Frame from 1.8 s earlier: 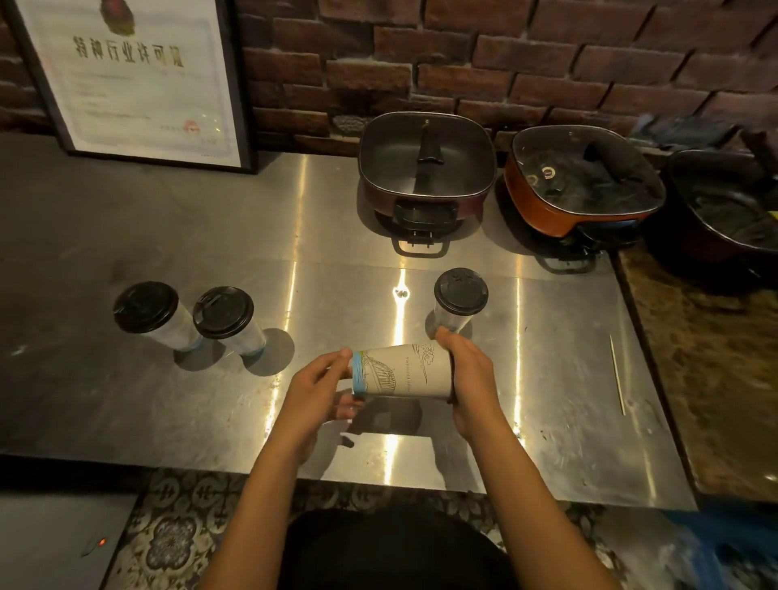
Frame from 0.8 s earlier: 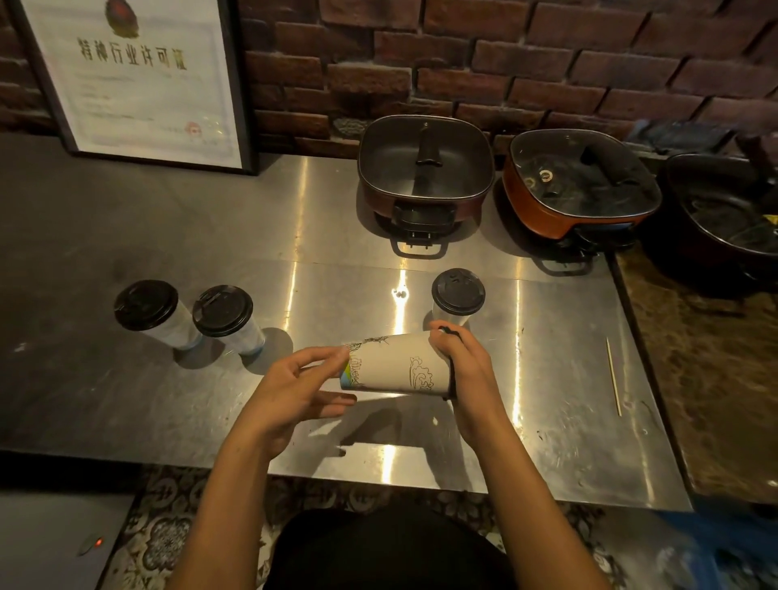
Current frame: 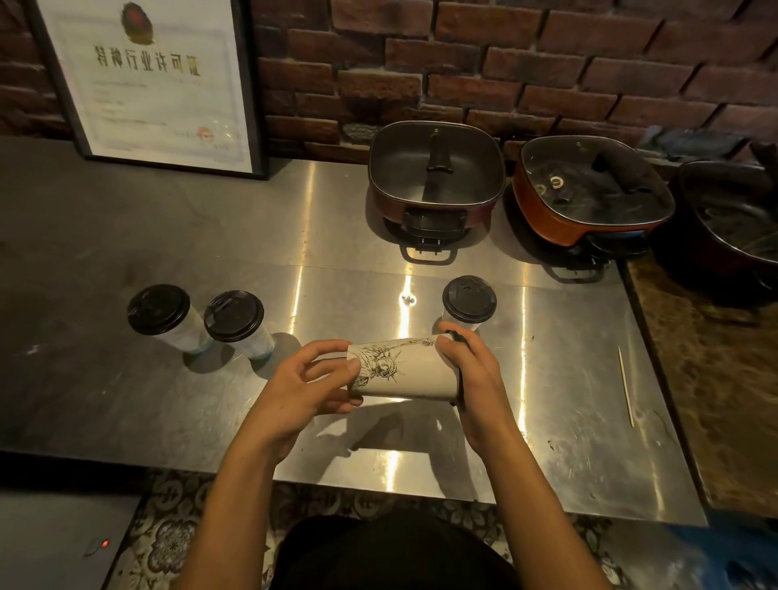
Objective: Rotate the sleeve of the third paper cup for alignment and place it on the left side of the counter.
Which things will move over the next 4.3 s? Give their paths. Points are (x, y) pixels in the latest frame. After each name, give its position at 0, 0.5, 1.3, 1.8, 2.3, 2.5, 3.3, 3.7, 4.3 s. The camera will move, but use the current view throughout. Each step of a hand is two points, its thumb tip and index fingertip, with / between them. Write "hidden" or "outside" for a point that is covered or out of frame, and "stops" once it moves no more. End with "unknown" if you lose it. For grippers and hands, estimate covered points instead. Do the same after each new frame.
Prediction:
white paper cup with black lid: (406, 369) (401, 364) (394, 360) (397, 359) (397, 357) (409, 361) (316, 347) (191, 383) (133, 388)
left hand: (355, 367)/(353, 346) (348, 369)/(346, 339) (343, 358)/(343, 335) (345, 362)/(344, 334) (353, 361)/(348, 327) (411, 353)/(396, 306) (281, 350)/(279, 338) (152, 374)/(179, 377) (99, 376)/(128, 382)
right hand: (440, 340)/(434, 325) (436, 338)/(429, 323) (426, 331)/(422, 315) (429, 330)/(423, 316) (433, 333)/(425, 318) (430, 342)/(405, 340) (338, 332)/(330, 325) (213, 363)/(210, 359) (153, 370)/(151, 368)

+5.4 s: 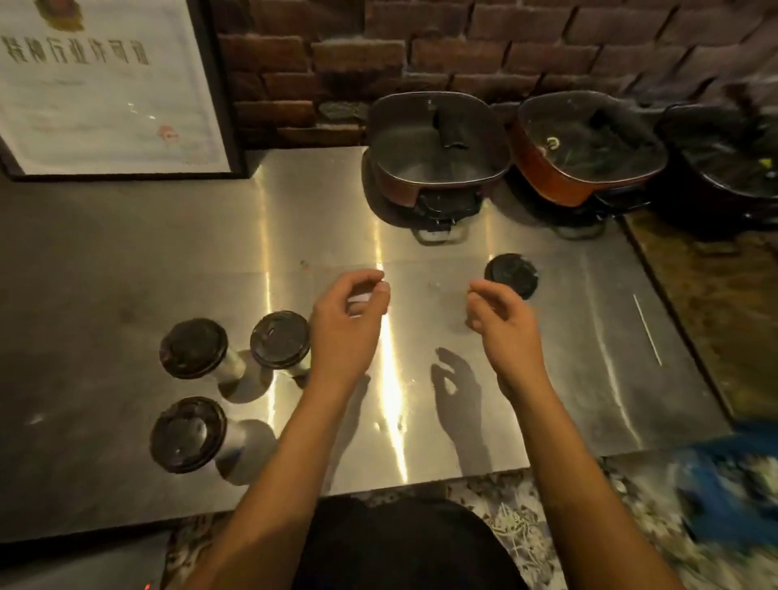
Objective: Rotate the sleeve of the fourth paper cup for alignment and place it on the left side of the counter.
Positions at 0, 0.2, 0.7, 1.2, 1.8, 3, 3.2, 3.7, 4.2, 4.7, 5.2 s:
white paper cup with black lid: (507, 281) (507, 281) (491, 299) (458, 363) (453, 365) (456, 370) (453, 370) (449, 367) (442, 370) (461, 367) (508, 346)
left hand: (382, 285)/(383, 274) (471, 280)/(463, 272) (484, 286)/(472, 280) (440, 351)/(446, 344) (425, 315)/(438, 331) (432, 310)/(430, 326) (425, 329)/(440, 335) (441, 317)/(443, 318) (414, 306)/(433, 316) (408, 353)/(410, 349) (475, 330)/(467, 330)
right hand: (473, 296)/(469, 283) (533, 276)/(545, 255) (524, 278)/(518, 272) (486, 347)/(479, 330) (467, 312)/(452, 331) (476, 307)/(463, 327) (462, 312)/(451, 340) (471, 315)/(453, 333) (436, 389)/(426, 351) (469, 332)/(472, 313) (555, 306)/(539, 300)

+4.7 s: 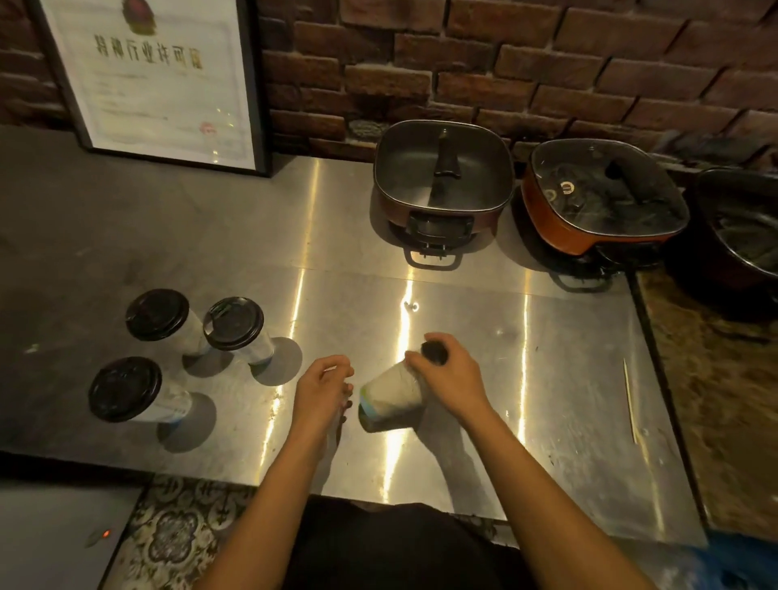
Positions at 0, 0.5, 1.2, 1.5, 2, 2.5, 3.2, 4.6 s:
white paper cup with black lid: (401, 389) (441, 376) (442, 366) (446, 366) (447, 366) (444, 369) (444, 370) (418, 378)
left hand: (343, 362)/(348, 359) (390, 349)/(392, 350) (386, 351)/(382, 328) (389, 358)/(390, 334) (393, 371)/(391, 337) (385, 359)/(390, 344) (391, 365)/(388, 338) (371, 352)/(389, 326)
right hand: (407, 354)/(421, 337) (486, 344)/(473, 335) (483, 342)/(476, 326) (488, 341)/(482, 322) (490, 342)/(481, 320) (485, 345)/(478, 323) (484, 345)/(479, 320) (467, 352)/(429, 355)

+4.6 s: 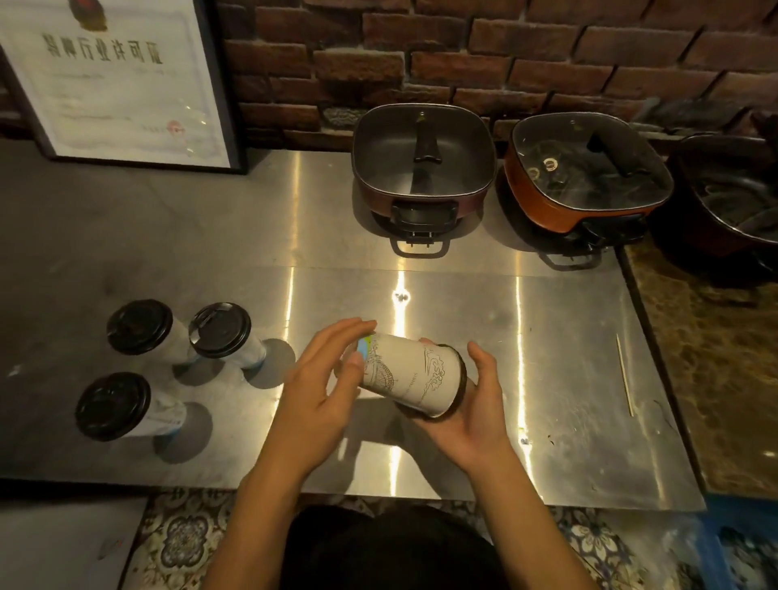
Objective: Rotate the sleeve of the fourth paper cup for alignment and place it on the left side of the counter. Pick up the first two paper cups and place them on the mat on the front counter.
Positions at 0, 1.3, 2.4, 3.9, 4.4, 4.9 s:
white paper cup with black lid: (130, 409) (130, 409) (264, 479) hidden hidden hidden
white paper cup with black lid: (411, 373) (207, 411) (338, 557) hidden hidden hidden
left hand: (360, 351)/(377, 323) (173, 443)/(188, 424) (254, 527)/(266, 466) unknown
right hand: (459, 342)/(421, 348) (237, 385)/(244, 375) (298, 555)/(363, 540) unknown

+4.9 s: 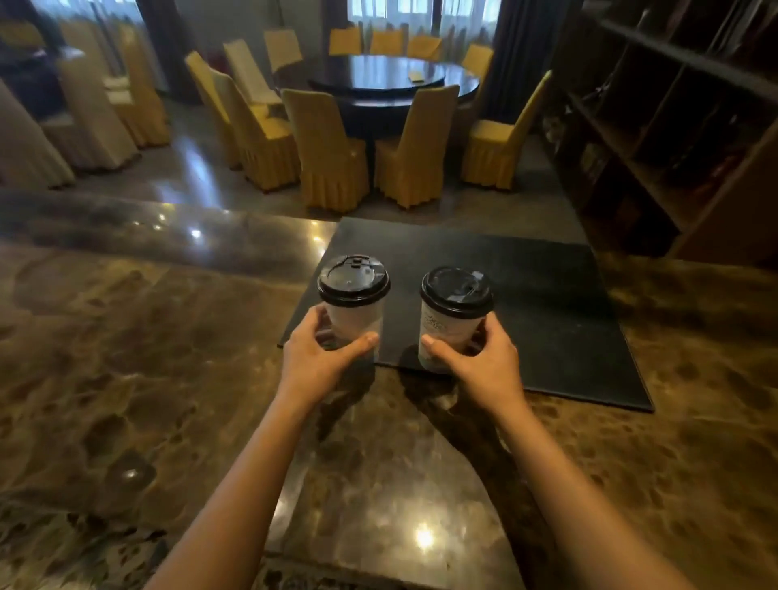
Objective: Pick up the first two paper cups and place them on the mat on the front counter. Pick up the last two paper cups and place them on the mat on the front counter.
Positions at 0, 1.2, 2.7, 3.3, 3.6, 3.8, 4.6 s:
white paper cup with black lid: (354, 304) (364, 213) hidden hidden hidden hidden hidden
white paper cup with black lid: (452, 316) (420, 222) hidden hidden hidden hidden hidden
left hand: (375, 338)/(345, 305) (361, 248)/(349, 223) unknown
right hand: (425, 339)/(457, 303) (396, 248)/(435, 232) unknown

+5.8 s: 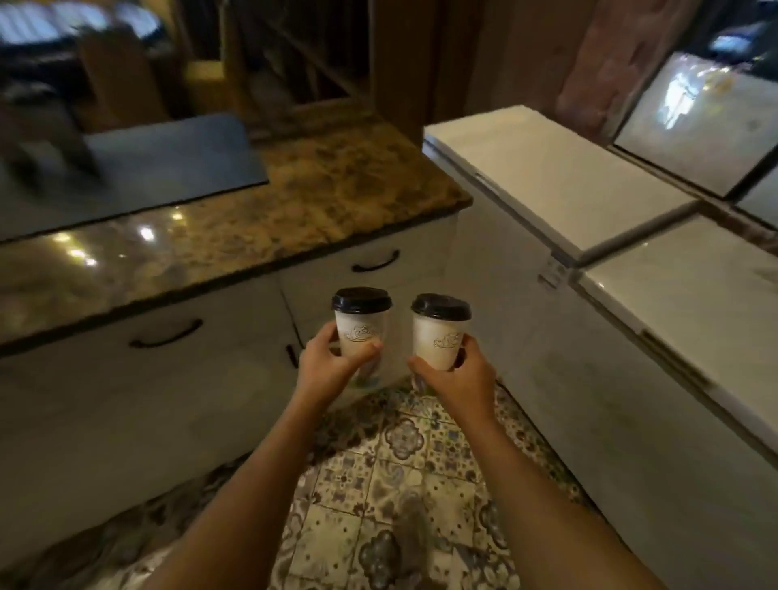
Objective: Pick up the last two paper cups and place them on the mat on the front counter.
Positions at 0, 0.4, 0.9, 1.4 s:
white paper cup with black lid: (361, 333) (222, 244) (115, 154) (104, 114)
white paper cup with black lid: (436, 341) (296, 223) (195, 135) (167, 103)
left hand: (379, 344)/(358, 325) (240, 246)/(217, 239) (139, 158)/(104, 152) (122, 124)/(99, 114)
right hand: (410, 360)/(441, 341) (274, 245)/(303, 223) (177, 156)/(207, 139) (150, 123)/(183, 108)

